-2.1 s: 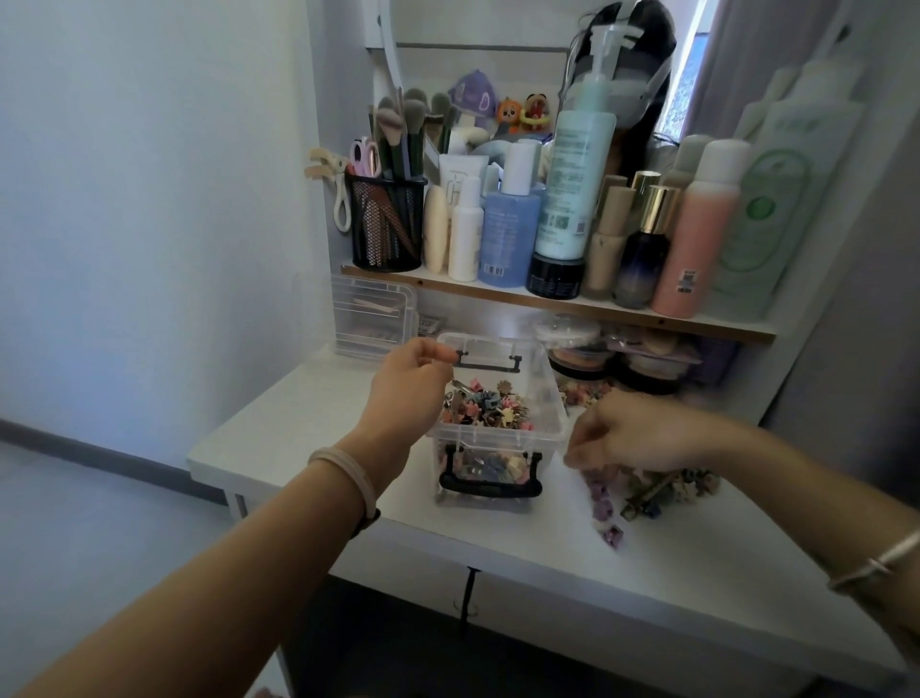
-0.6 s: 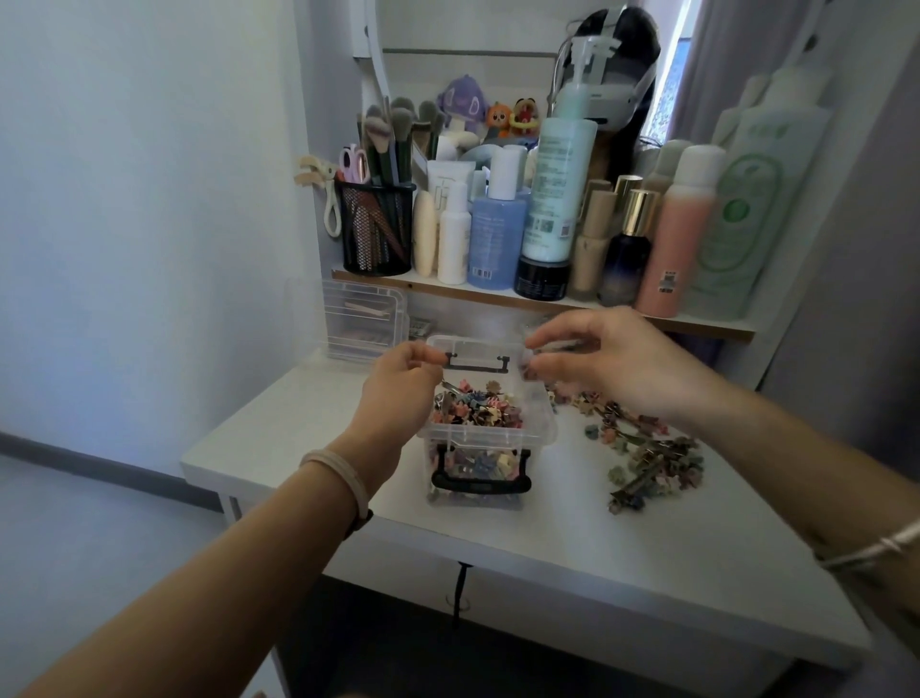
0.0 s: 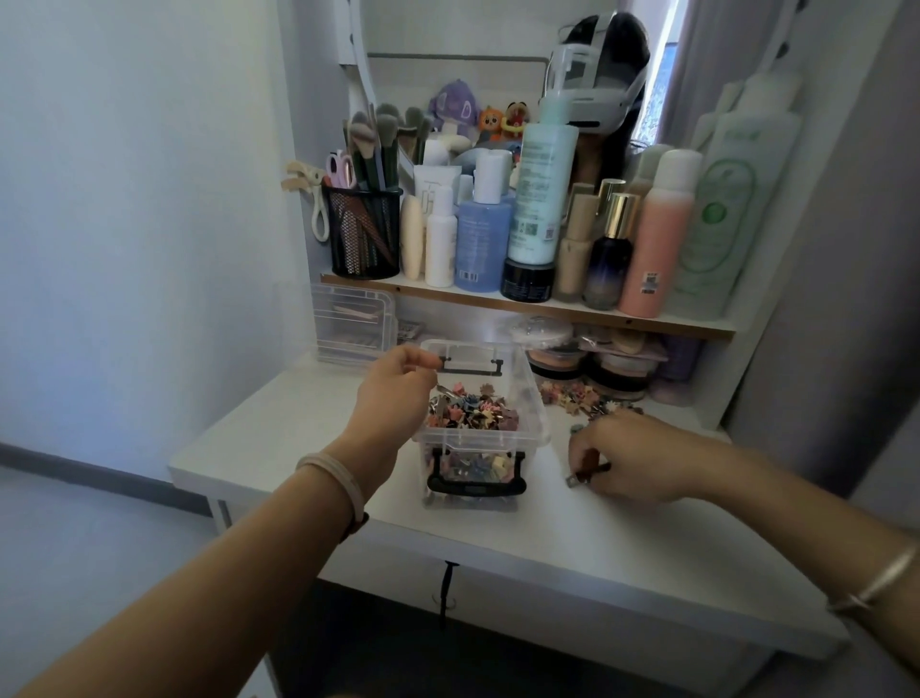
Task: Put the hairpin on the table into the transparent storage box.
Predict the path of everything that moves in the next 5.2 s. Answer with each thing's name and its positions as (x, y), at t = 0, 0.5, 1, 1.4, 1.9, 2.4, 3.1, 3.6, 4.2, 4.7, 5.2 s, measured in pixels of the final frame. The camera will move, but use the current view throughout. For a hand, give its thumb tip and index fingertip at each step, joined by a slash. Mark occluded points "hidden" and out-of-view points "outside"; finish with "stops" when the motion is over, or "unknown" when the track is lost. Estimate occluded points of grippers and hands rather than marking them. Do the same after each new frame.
long metal hairpin: (589, 474) (545, 349) (497, 403) (497, 403) (497, 403) (497, 403) (497, 403) (497, 403) (497, 403) (497, 403) hidden
right hand: (589, 478)/(566, 477) (563, 357)/(547, 344) (597, 389)/(573, 385) (594, 438)/(586, 430) (583, 442)/(578, 437) (563, 372)/(552, 363) (575, 437)/(554, 422) (510, 360)/(502, 341) (590, 425)/(582, 414) (575, 394)/(566, 386) (597, 425)/(582, 413)

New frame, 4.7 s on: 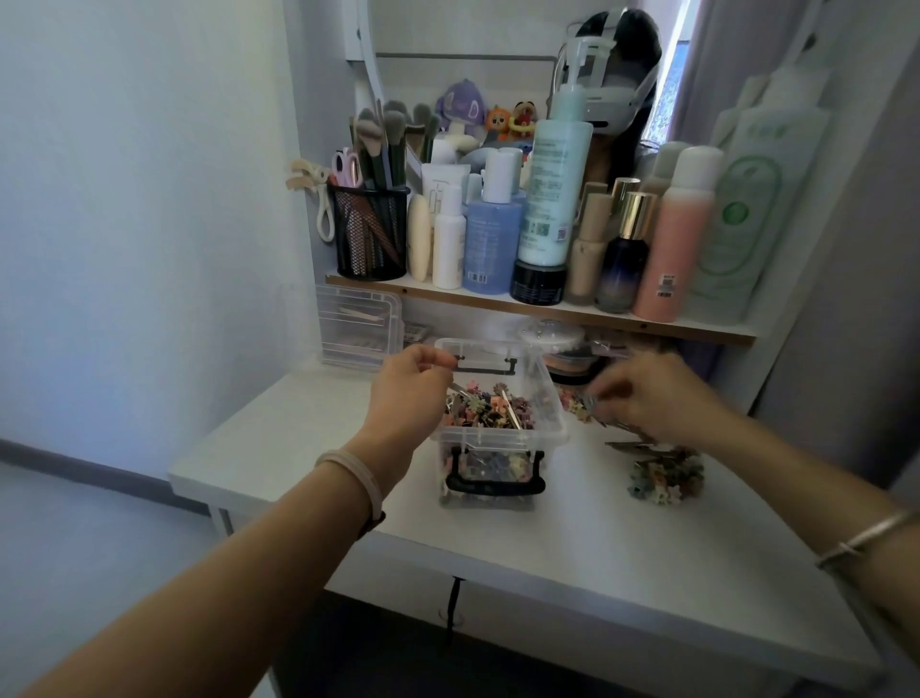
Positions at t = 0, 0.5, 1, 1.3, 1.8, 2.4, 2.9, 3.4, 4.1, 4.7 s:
transparent storage box: (492, 396) (490, 397) (491, 397) (491, 399) (489, 399) (493, 397) (494, 399) (493, 397) (493, 399) (456, 383)
long dark hairpin: hidden hidden hidden hidden hidden hidden (594, 439) (600, 439) (582, 411) hidden
left hand: (441, 366)/(462, 361) (438, 368)/(456, 359) (439, 368)/(457, 359) (439, 369)/(457, 361) (439, 365)/(455, 357) (442, 367)/(462, 363) (444, 369)/(461, 365) (442, 370)/(462, 365) (436, 367)/(456, 360) (403, 349)/(420, 343)
right hand: (589, 400)/(579, 392) (611, 432)/(595, 420) (624, 436)/(621, 444) (616, 425)/(622, 436) (545, 357)/(538, 355) (623, 491)/(599, 477) (590, 461)/(583, 457) (574, 411)/(574, 410) (570, 395)/(560, 388) (550, 411)/(523, 393)

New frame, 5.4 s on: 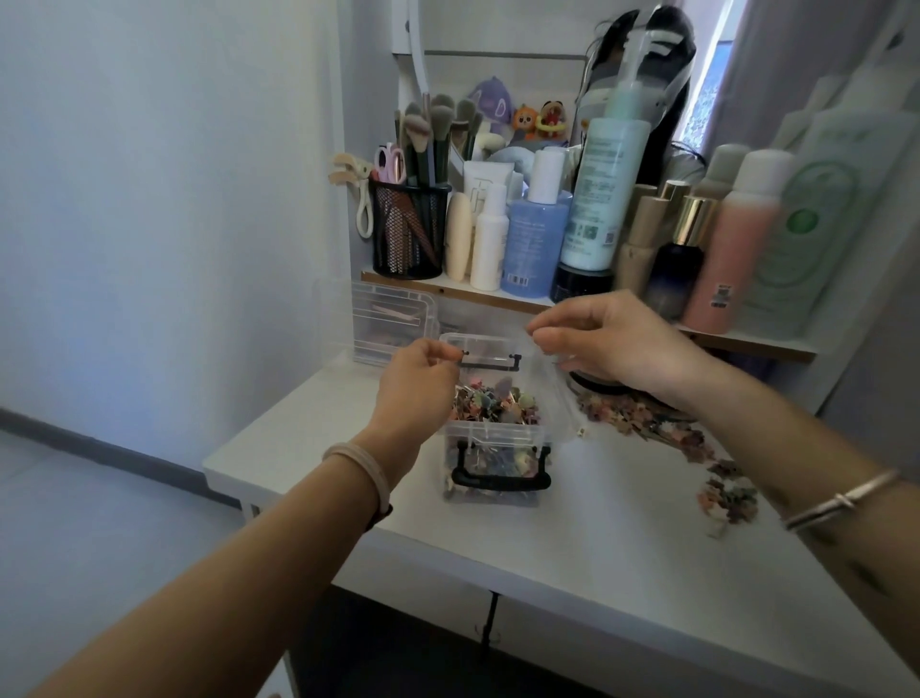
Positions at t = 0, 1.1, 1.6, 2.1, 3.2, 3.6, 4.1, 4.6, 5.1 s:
transparent storage box: (499, 391) (504, 391) (505, 392) (506, 393) (507, 386) (507, 387) (507, 387) (529, 398) (530, 398)
small pink hair clip: hidden (599, 455) (576, 409) (546, 350) hidden hidden hidden hidden hidden
left hand: (446, 359)/(462, 351) (453, 357)/(471, 352) (454, 358)/(471, 354) (456, 357)/(476, 357) (456, 352)/(475, 350) (459, 351)/(476, 350) (460, 352)/(476, 350) (478, 361)/(497, 358) (476, 360)/(495, 357)
right hand: (527, 333)/(519, 327) (549, 376)/(556, 376) (584, 456)/(577, 425) (543, 354)/(536, 336) (581, 421)/(572, 418) (586, 385)/(572, 377) (587, 374)/(575, 377) (598, 361)/(585, 362) (608, 439)/(595, 435)

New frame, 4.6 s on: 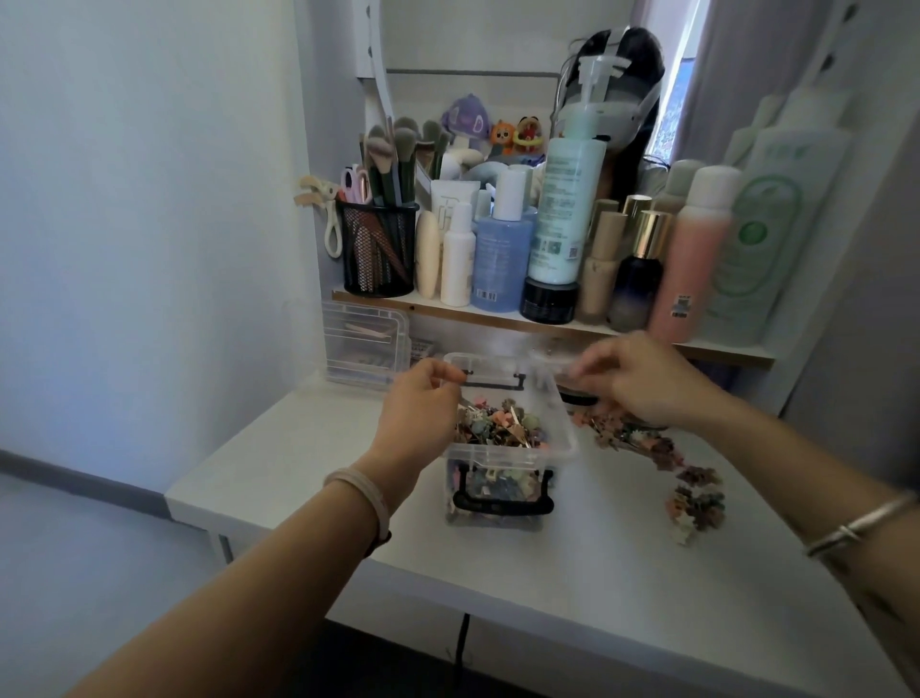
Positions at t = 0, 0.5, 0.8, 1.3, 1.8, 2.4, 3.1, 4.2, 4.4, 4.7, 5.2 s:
right hand: (567, 374)/(554, 375) (582, 450)/(569, 446) (534, 439)/(542, 408) (534, 357)/(532, 359) (629, 437)/(613, 430) (580, 425)/(587, 427) (540, 372)/(541, 366) (601, 409)/(572, 409) (597, 433)/(564, 419) (577, 435)/(572, 442) (580, 429)/(554, 423)

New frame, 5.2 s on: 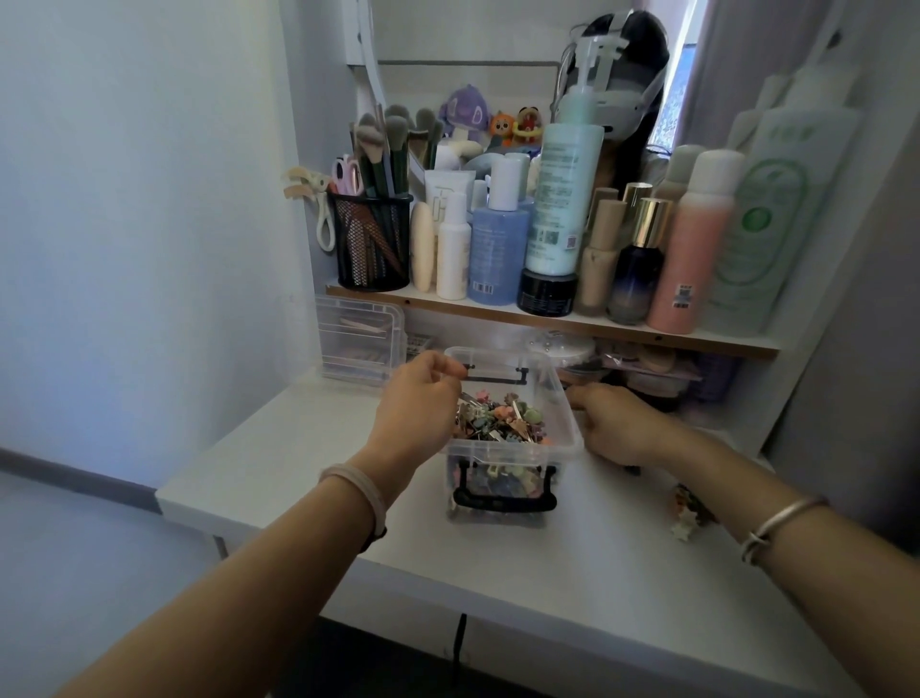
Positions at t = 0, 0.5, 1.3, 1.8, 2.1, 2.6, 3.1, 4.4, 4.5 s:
right hand: (578, 422)/(552, 416) (552, 349)/(547, 343) (593, 405)/(590, 403) (582, 450)/(569, 433) (557, 358)/(550, 343) (600, 441)/(600, 425) (597, 442)/(589, 431) (619, 412)/(610, 419) (583, 373)/(584, 376)

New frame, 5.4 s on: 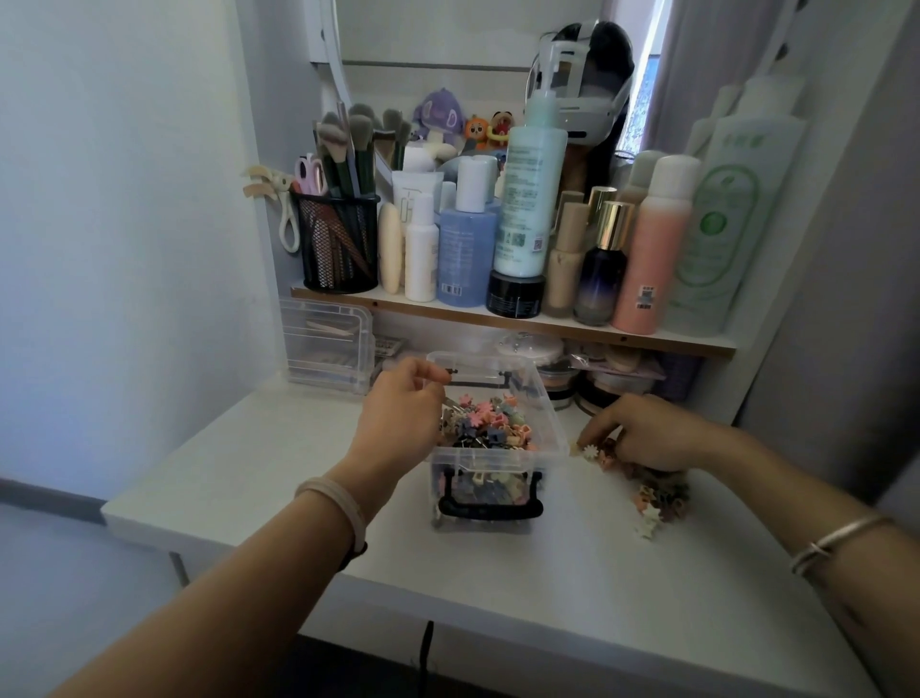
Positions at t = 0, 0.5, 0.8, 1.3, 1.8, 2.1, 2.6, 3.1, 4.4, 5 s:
transparent storage box: (487, 414) (487, 414) (487, 415) (489, 416) (489, 417) (489, 415) (506, 423) stops
small orange hair clip: (605, 462) (605, 462) (605, 462) (605, 462) (577, 392) (562, 352) hidden hidden hidden hidden
pink flower hair clip: hidden (623, 472) (623, 472) (623, 472) (623, 472) (623, 472) (623, 472) (623, 472) (552, 349) hidden
left hand: (431, 376)/(451, 374) (433, 376)/(451, 373) (431, 378)/(451, 375) (432, 376)/(452, 374) (432, 378)/(451, 377) (432, 379)/(452, 376) (448, 384)/(468, 381) stops
right hand: (624, 442)/(575, 440) (554, 393)/(536, 371) (563, 364)/(551, 356) (597, 434)/(574, 423) (579, 458)/(545, 449) (554, 370)/(539, 355) (645, 447)/(640, 461) (626, 447)/(612, 449) (549, 357)/(537, 339) (624, 484)/(608, 481)

